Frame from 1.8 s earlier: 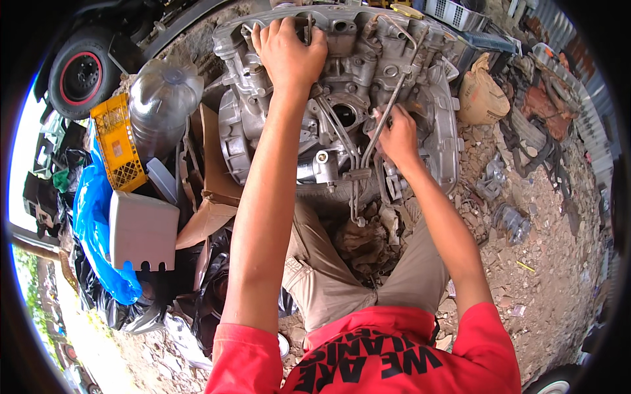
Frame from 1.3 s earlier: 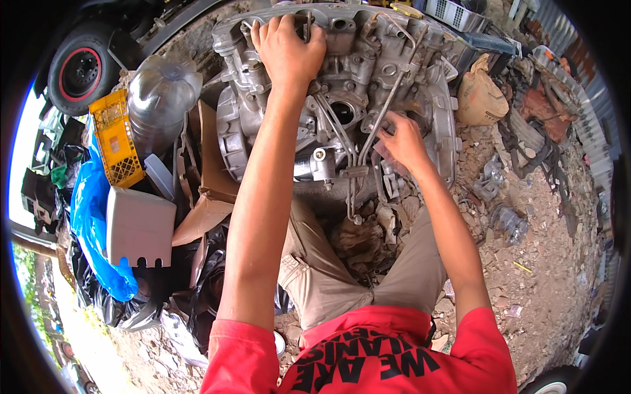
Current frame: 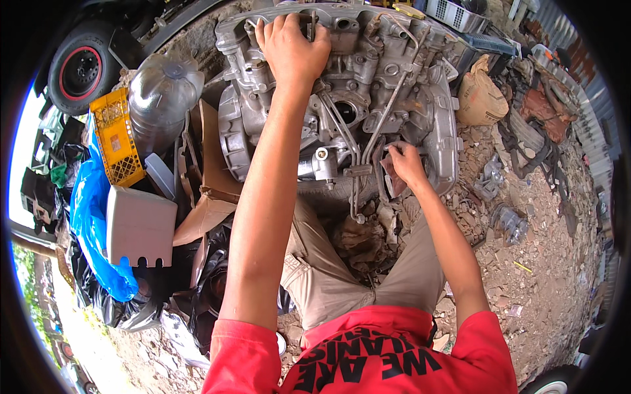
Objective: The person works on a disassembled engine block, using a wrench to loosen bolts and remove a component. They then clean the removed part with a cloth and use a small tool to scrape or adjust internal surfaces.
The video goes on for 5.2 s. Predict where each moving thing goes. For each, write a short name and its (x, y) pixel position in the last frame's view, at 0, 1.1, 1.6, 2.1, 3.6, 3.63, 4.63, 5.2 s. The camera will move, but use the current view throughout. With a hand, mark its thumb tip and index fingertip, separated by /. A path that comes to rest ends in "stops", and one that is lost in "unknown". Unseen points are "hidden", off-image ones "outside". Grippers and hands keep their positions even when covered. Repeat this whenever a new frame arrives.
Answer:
reddish-brown sandpaper piece: (392, 175) (404, 200) (401, 118) (371, 99) (351, 94) (351, 94) (349, 106) (323, 121)
left hand: (321, 27)/(301, 19) (313, 22)/(294, 16) (316, 29)/(303, 29) (319, 32)/(308, 37) stops
right hand: (390, 145)/(386, 153) (406, 170)/(404, 175) (386, 116)/(389, 108) (353, 117)/(359, 100) (340, 105)/(335, 97) (340, 106)/(335, 97) (352, 127)/(337, 113) (324, 137)/(323, 109)

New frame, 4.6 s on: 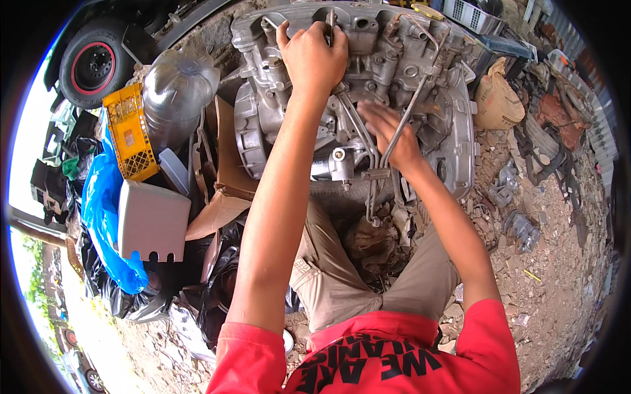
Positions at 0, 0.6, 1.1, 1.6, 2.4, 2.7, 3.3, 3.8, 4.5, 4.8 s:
reddish-brown sandpaper piece: (367, 107) (340, 122) (337, 124) (337, 107) (337, 111) (343, 107) (376, 120) (353, 132) (392, 107) hidden
right hand: (369, 129)/(355, 115) (341, 138)/(340, 109) (338, 141)/(337, 111) (343, 122)/(336, 110) (334, 133)/(354, 96) (342, 126)/(357, 94) (367, 148)/(386, 107) (364, 153)/(368, 121) (386, 125)/(387, 112) (359, 111)/(348, 99)

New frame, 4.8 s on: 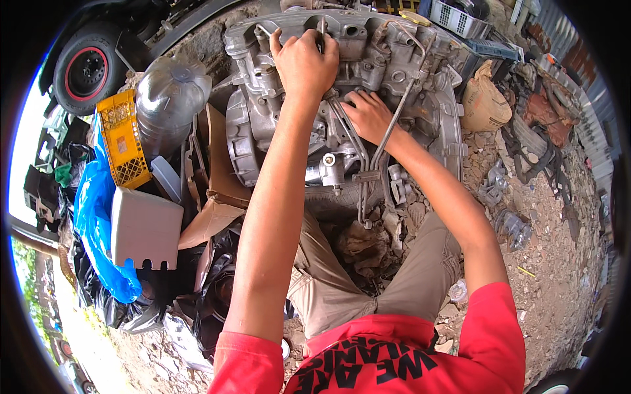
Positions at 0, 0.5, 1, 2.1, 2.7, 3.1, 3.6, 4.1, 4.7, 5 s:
reddish-brown sandpaper piece: hidden hidden hidden hidden hidden hidden (358, 138) (335, 143) (335, 128) (338, 132)
right hand: (349, 116)/(338, 105) (349, 110)/(348, 107) (343, 109)/(346, 107) (379, 115)/(376, 108) (369, 110)/(367, 105) (381, 119)/(376, 104) (340, 161)/(354, 123) (332, 158)/(337, 126) (337, 143)/(343, 119) (335, 147)/(344, 128)

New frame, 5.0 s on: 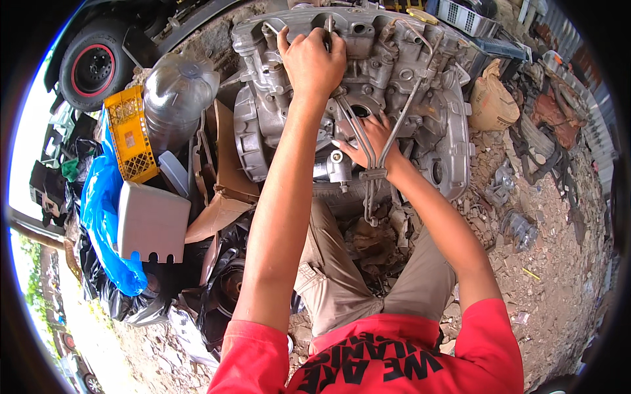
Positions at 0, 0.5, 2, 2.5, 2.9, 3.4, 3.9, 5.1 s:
reddish-brown sandpaper piece: (346, 128) (346, 124) (375, 107) (374, 108) (373, 108) (371, 109) hidden hidden
right hand: (343, 143)/(352, 124) (345, 145)/(351, 124) (377, 122)/(368, 110) (362, 136)/(366, 129) (342, 107)/(351, 116) (373, 140)/(368, 118) (377, 132)/(367, 117) (373, 127)/(382, 135)

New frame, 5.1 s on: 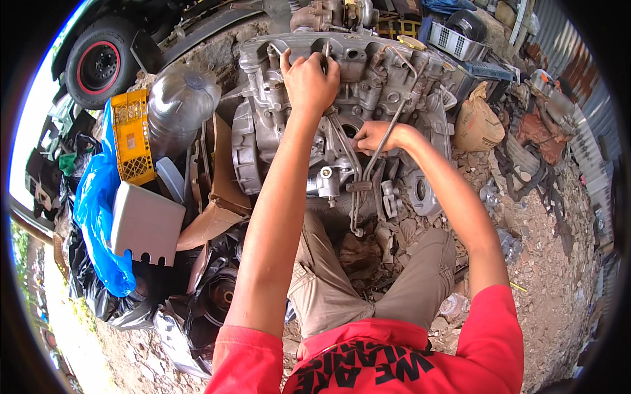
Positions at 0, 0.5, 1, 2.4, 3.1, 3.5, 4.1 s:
right hand: (360, 147)/(368, 154) (405, 199)/(408, 189) (347, 150)/(357, 122) (348, 171)/(352, 147) (351, 180)/(350, 154) (355, 173)/(358, 161) (339, 157)/(358, 151)

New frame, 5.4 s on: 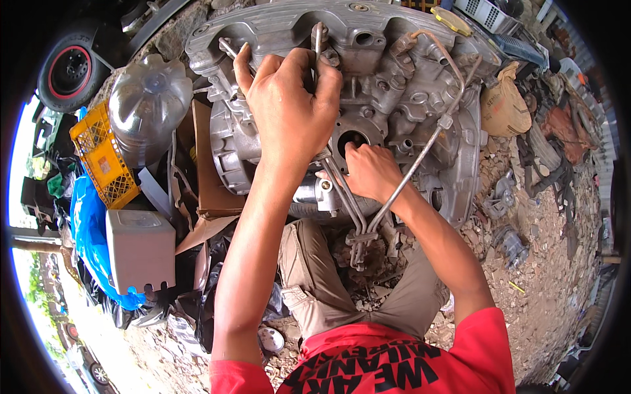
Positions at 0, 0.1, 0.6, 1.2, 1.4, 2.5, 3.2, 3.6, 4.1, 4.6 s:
crumpled dirty white rag: hidden hidden (359, 273) (359, 273) (359, 273) (359, 273) (359, 273) (350, 259) stops
left hand: (329, 65)/(315, 68) (326, 64)/(313, 66) (328, 62)/(315, 66) (327, 62)/(313, 68) (326, 58)/(312, 67) (326, 59)/(314, 66) (305, 112)/(307, 75) (329, 211)/(331, 199) (336, 272)/(332, 260) (318, 258)/(315, 246)
right hand: (329, 174)/(358, 162) (330, 176)/(356, 160) (367, 159)/(368, 151) (354, 125)/(341, 96) (353, 122)/(339, 97) (345, 114)/(332, 89) (389, 197)/(391, 191) (361, 267)/(362, 259) (340, 278)/(337, 265) (341, 269)/(340, 263)

